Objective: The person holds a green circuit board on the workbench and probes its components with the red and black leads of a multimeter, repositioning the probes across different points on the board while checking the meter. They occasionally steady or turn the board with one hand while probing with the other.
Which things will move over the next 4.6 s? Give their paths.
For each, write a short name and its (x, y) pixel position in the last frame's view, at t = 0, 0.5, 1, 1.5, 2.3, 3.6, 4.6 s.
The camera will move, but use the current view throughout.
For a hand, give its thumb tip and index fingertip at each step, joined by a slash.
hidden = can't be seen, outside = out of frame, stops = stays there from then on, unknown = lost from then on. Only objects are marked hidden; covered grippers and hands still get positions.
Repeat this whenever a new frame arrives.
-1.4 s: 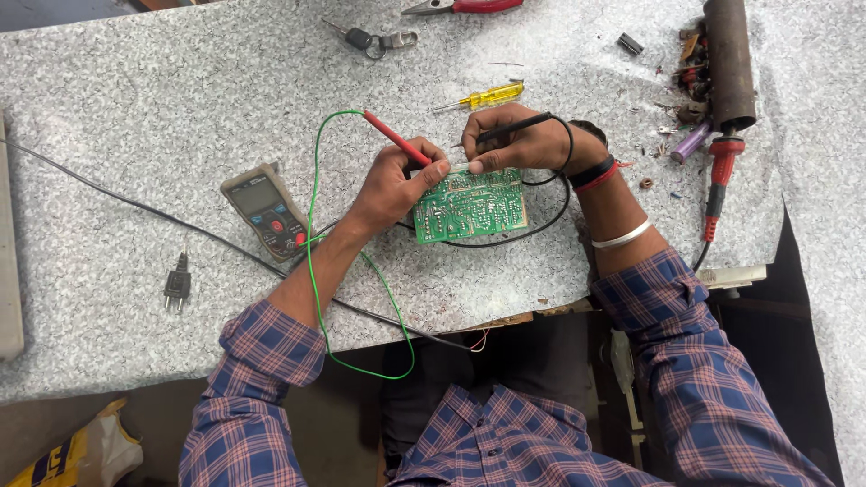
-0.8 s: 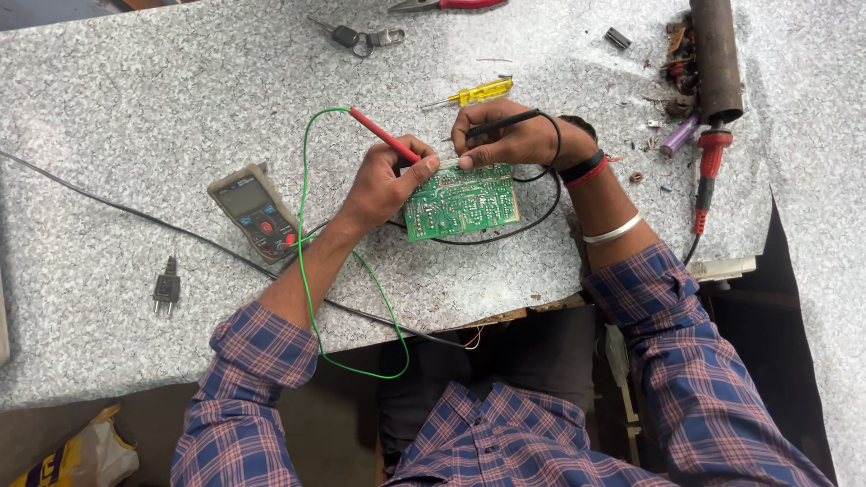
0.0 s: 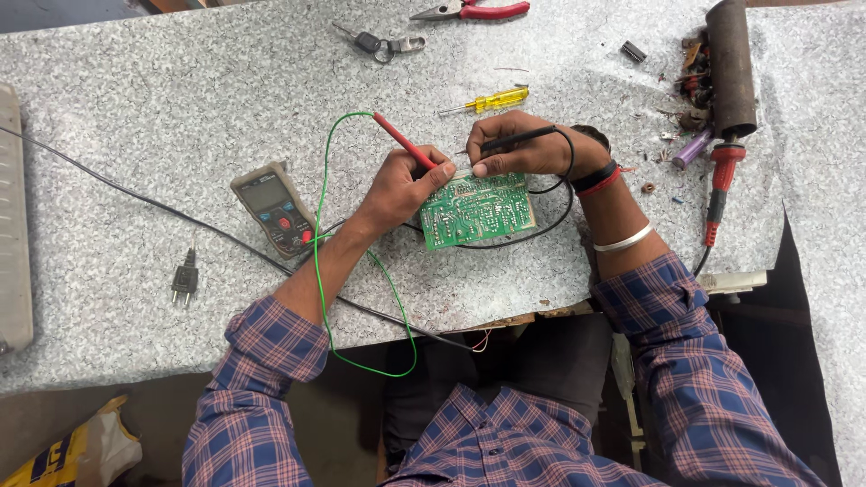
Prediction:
black multimeter probe: (513, 139) (512, 140) (513, 141) (514, 141) (544, 121) stops
right hand: (475, 177)/(479, 170) (476, 177)/(477, 166) (476, 176)/(476, 165) (478, 176)/(476, 164) (520, 112)/(492, 142) (508, 159)/(495, 169) (507, 159)/(496, 170)

